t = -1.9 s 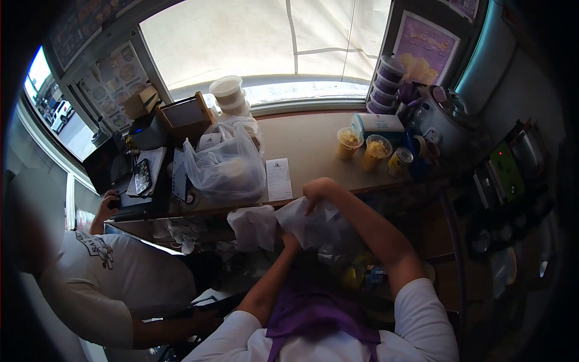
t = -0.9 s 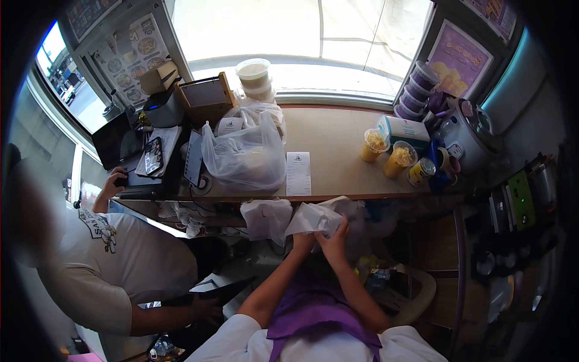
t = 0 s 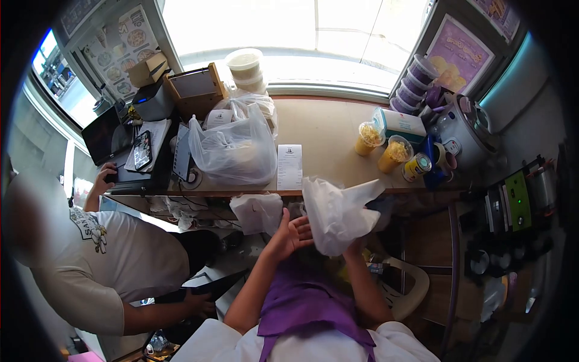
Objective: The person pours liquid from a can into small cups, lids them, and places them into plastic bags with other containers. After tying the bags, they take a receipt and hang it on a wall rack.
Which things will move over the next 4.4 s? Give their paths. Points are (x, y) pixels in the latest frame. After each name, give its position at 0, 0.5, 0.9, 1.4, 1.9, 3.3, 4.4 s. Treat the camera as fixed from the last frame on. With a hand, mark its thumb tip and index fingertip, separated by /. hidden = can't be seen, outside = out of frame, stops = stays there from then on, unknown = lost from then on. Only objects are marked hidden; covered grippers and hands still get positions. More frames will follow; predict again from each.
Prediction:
clear plastic cup carrier bag: (337, 214) (318, 259) (314, 263) (337, 268) (352, 248) (329, 151) (330, 167)
lidded cup of yellow dessert: (368, 138) (368, 138) (368, 138) (368, 138) (368, 138) (365, 137) (325, 146)
left hand: (294, 212)/(313, 221) (311, 226)/(312, 225) (315, 240)/(307, 237) (348, 262)/(334, 260) (342, 246)/(339, 231) (315, 150)/(315, 130) (311, 140)/(311, 146)
right hand: (334, 220)/(345, 208) (377, 234)/(382, 222) (335, 242)/(333, 238) (351, 254)/(350, 254) (375, 243)/(373, 237) (369, 144)/(361, 116) (336, 135)/(345, 115)

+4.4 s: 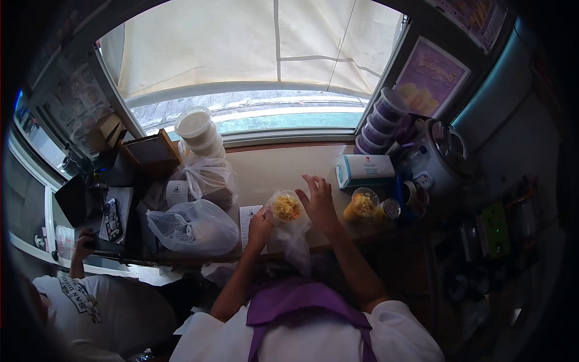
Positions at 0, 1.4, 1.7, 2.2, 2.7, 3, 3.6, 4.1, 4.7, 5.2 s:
clear plastic cup carrier bag: (291, 231) (281, 219) (289, 227) (285, 220) (288, 223) (294, 220) (298, 217) (298, 209) (291, 234) (290, 187)
lidded cup of yellow dessert: (286, 208) (291, 199) (291, 199) (291, 199) (291, 199) (291, 199) (293, 206) (284, 195) (284, 189) (285, 183)
lidded cup of yellow dessert: (361, 205) (296, 221) (287, 230) (291, 231) (303, 234) (302, 236) (314, 232) (315, 221) (298, 234) (298, 209)
left hand: (269, 207)/(271, 210) (301, 260)/(312, 245) (293, 261)/(300, 250) (276, 239)/(273, 240) (275, 233)/(277, 236) (276, 233)/(278, 242) (276, 210)/(261, 207) (268, 191)/(270, 179) (285, 204)/(265, 177) (298, 229)/(290, 221)
right hand: (293, 203)/(302, 179) (300, 236)/(288, 200) (285, 247)/(277, 218) (287, 248)/(287, 217) (309, 237)/(316, 213) (324, 227)/(325, 232) (315, 203)/(321, 205) (314, 182)/(306, 183) (290, 202)/(288, 187) (300, 175)/(295, 164)

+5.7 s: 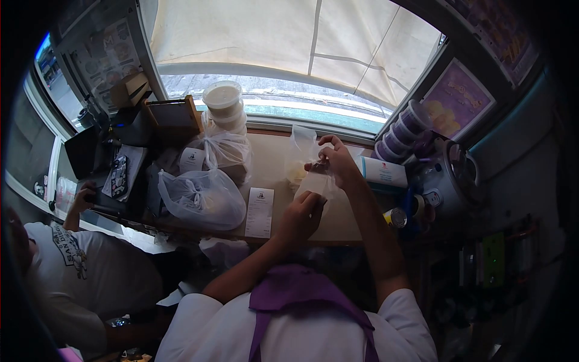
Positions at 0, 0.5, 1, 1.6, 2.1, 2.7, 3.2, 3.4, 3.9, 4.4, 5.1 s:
clear plastic cup carrier bag: (309, 172) (303, 182) (264, 163) stops
lidded cup of yellow dessert: (299, 174) (291, 177) (258, 161) stops
lidded cup of yellow dessert: (314, 191) (310, 200) (273, 185) (259, 191) stops
long white printed receipt: (260, 213) (262, 205) (262, 215) (259, 263) (268, 272) (270, 298) (272, 296) (283, 275) (287, 291) (213, 304) (178, 306)
left hand: (322, 202)/(319, 202) (272, 213)/(266, 203) (275, 233)/(262, 211) (258, 260)/(250, 236) (258, 273)/(265, 263) (263, 311)/(273, 288) (282, 278)/(283, 276) (287, 261)/(288, 252) (285, 284)/(287, 274) (216, 286)/(223, 278) (171, 306)/(174, 291)
right hand: (320, 154)/(317, 144) (303, 160)/(290, 146) (271, 135)/(268, 122) (298, 185)/(311, 167) (280, 217)/(283, 197) (422, 221)/(417, 224) (418, 234)/(416, 237) (413, 240)/(412, 242) (329, 278)/(332, 276) (220, 281)/(229, 271) (179, 301)/(184, 294)

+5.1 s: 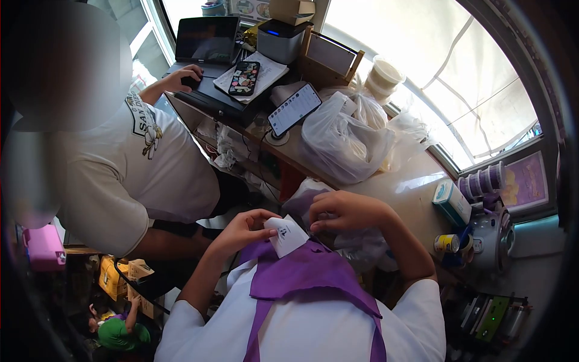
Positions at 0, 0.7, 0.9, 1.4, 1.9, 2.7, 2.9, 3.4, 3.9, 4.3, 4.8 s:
long white printed receipt: (287, 236) (305, 232) (306, 232) (303, 159) (301, 162) (297, 178) (299, 180) (296, 177) (353, 197) hidden hidden
left hand: (277, 233)/(281, 218) (296, 228)/(302, 206) (301, 228)/(305, 215) (299, 161)/(298, 160) (293, 175)/(293, 172) (286, 206)/(284, 199) (289, 208)/(286, 202) (285, 207)/(284, 198) (339, 184)/(335, 161) (392, 345)/(394, 339) outside
right hand: (315, 230)/(318, 225) (305, 220)/(311, 212) (306, 218)/(315, 210) (318, 142)/(320, 134) (330, 133)/(334, 120) (302, 215)/(306, 195) (300, 211)/(305, 190) (293, 213)/(293, 197) (336, 261)/(350, 251) (299, 359)/(301, 357) outside

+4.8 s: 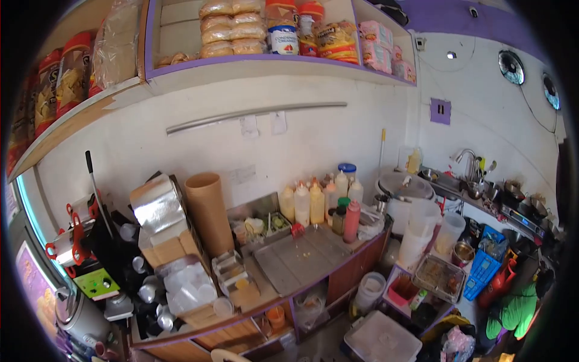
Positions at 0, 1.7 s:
left hand: (254, 344)/(255, 339) (287, 265)/(284, 264)
right hand: outside/(372, 361) (271, 125)/(268, 117)

